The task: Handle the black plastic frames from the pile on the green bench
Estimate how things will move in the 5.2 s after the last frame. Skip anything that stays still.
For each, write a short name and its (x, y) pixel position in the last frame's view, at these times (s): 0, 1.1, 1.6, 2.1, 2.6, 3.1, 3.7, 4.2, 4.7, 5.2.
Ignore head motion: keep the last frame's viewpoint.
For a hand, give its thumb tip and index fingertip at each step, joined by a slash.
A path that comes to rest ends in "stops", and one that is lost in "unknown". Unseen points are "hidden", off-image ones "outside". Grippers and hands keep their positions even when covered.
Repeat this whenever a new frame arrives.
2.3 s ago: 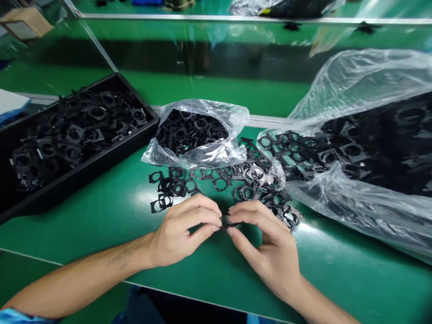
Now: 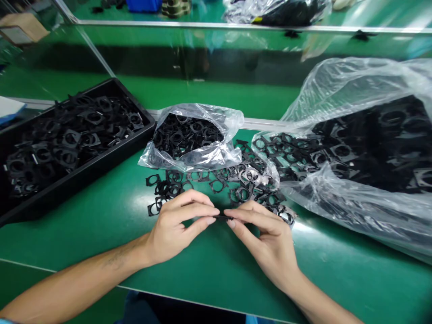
black plastic frame: (222, 216) (225, 218) (70, 97) hidden hidden hidden hidden hidden hidden hidden
black plastic frame: hidden hidden hidden hidden hidden hidden (216, 218) (223, 208) (223, 193) (207, 214)
thin black plastic ring plate: hidden hidden hidden hidden hidden hidden (201, 212) (201, 197) (207, 193) (189, 196)
left hand: (212, 214)/(219, 212) (212, 213)/(230, 218) (56, 88)/(64, 87) (166, 198)/(167, 201) (156, 203)/(160, 208) (189, 177)/(191, 181) (206, 208)/(214, 198) (196, 196)/(209, 190) (197, 198)/(209, 198) (187, 188)/(189, 188)
right hand: (230, 217)/(220, 212) (226, 220)/(228, 218) (221, 224)/(220, 228) (236, 215)/(227, 220) (243, 202)/(231, 188) (219, 192)/(215, 200) (220, 209)/(219, 213) (227, 199)/(218, 205) (232, 195)/(220, 191) (220, 211)/(207, 207)

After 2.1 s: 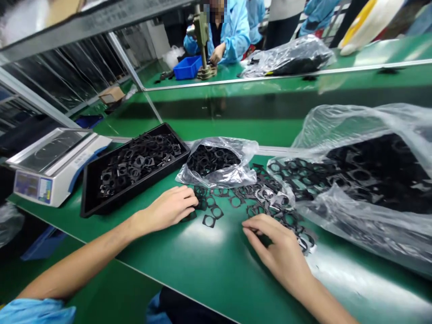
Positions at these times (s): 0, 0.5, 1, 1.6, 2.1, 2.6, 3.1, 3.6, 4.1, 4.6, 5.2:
black plastic frame: hidden hidden hidden (232, 222) (238, 217) (239, 205) (225, 217) (222, 228) (228, 226) (233, 223) (231, 221)
thin black plastic ring plate: hidden hidden hidden (221, 218) (221, 208) (226, 205) (212, 205) (214, 227) (224, 225) (231, 222) (230, 220)
left hand: (194, 208)/(194, 211) (186, 210)/(189, 216) (213, 189)/(215, 193) (225, 215)/(232, 208) (217, 208)/(227, 203) (218, 208)/(228, 208) (211, 199)/(213, 199) (220, 216)/(222, 219) (224, 217)/(226, 219) (230, 217)/(231, 217) (227, 216)/(228, 216)
right hand: (250, 224)/(243, 229) (257, 217)/(246, 205) (235, 205)/(232, 213) (236, 213)/(236, 220) (242, 209)/(235, 215) (246, 206)/(236, 204) (235, 215)/(226, 213) (223, 234)/(223, 228) (228, 233)/(230, 227) (232, 228)/(232, 225) (230, 226)/(233, 224)

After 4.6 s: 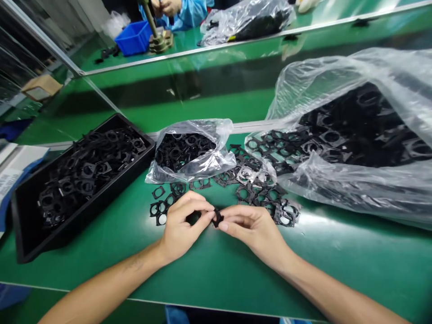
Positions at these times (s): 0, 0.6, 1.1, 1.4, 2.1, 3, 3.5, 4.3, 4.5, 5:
left hand: (213, 210)/(214, 210) (210, 210)/(210, 210) (207, 213)/(205, 212) (205, 212)/(204, 215) (206, 213)/(206, 213) (202, 212)/(212, 210) (204, 217)/(207, 222) (209, 217)/(206, 215) (209, 216)/(208, 216) (208, 214)/(209, 218)
right hand: (216, 225)/(217, 219) (212, 224)/(217, 218) (216, 219)/(219, 219) (215, 220)/(217, 221) (217, 218)/(215, 222) (223, 217)/(214, 211) (224, 218)/(213, 219) (217, 216)/(218, 219) (214, 215)/(219, 217) (219, 217)/(218, 226)

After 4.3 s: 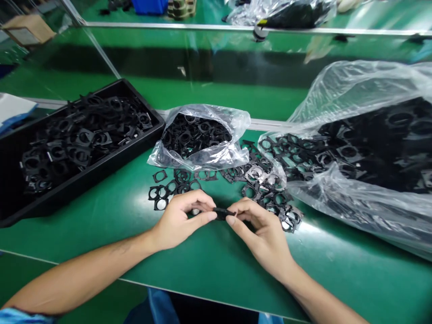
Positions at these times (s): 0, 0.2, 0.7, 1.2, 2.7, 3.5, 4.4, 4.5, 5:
left hand: (217, 213)/(214, 210) (217, 211)/(215, 211) (215, 209)/(215, 213) (218, 215)/(218, 221) (220, 215)/(217, 213) (221, 214)/(217, 213) (218, 207)/(217, 211) (219, 211)/(220, 209) (220, 221)/(223, 213)
right hand: (227, 214)/(227, 217) (225, 213)/(228, 215) (228, 215)/(225, 223) (224, 216)/(226, 232) (224, 213)/(226, 233) (223, 212)/(227, 235) (223, 213)/(229, 221) (221, 214)/(228, 225) (222, 219)/(219, 218)

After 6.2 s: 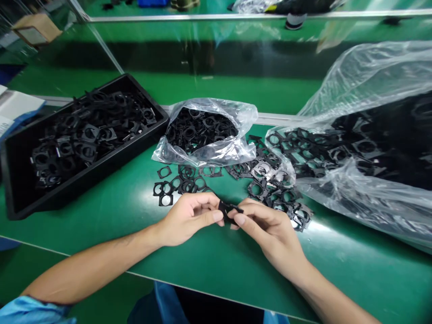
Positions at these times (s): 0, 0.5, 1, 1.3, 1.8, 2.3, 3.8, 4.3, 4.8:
black plastic frame: (229, 212) (231, 216) (232, 215) (229, 215) (230, 219) (230, 216) (226, 217) (227, 221) (228, 222)
thin black plastic ring plate: (227, 212) (229, 216) (230, 215) (228, 215) (228, 219) (228, 216) (226, 217) (227, 221) (228, 222)
left hand: (227, 213)/(221, 217) (230, 220)/(221, 228) (230, 216)/(215, 222) (227, 212)/(223, 212) (227, 213)/(224, 220) (226, 213)/(225, 211) (228, 223)/(223, 211) (222, 217)/(227, 219) (220, 216)/(225, 222)
right hand: (232, 213)/(232, 230) (236, 213)/(235, 231) (235, 212)/(233, 232) (233, 211)/(232, 229) (235, 214)/(229, 230) (234, 211)/(228, 226) (225, 228)/(220, 228) (227, 220)/(229, 229) (227, 222)/(230, 230)

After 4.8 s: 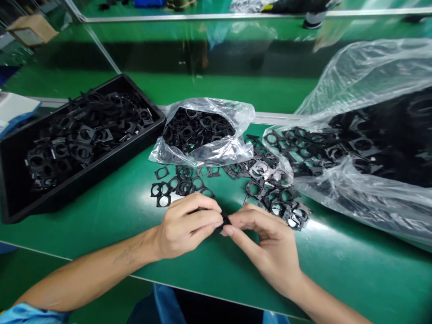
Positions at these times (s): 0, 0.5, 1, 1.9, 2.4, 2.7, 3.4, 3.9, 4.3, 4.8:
black plastic frame: (225, 222) (223, 223) (225, 215) (226, 217) (227, 217) (226, 220) (228, 214) (135, 118) hidden hidden
thin black plastic ring plate: (225, 222) (223, 223) (225, 215) (226, 217) (227, 217) (226, 220) (228, 214) (135, 118) hidden hidden
left hand: (218, 216)/(222, 222) (221, 215)/(219, 218) (221, 212)/(220, 209) (215, 211)/(225, 209) (214, 215)/(218, 214) (215, 215)/(219, 219) (222, 212)/(219, 208) (125, 116)/(135, 113) (131, 133)/(136, 133) (206, 200)/(208, 209)
right hand: (224, 222)/(227, 230) (224, 222)/(224, 226) (228, 218)/(231, 215) (238, 219)/(232, 223) (244, 217)/(236, 223) (240, 221)/(235, 227) (233, 208)/(232, 208) (231, 215)/(229, 215) (260, 200)/(251, 200) (253, 189)/(244, 182)

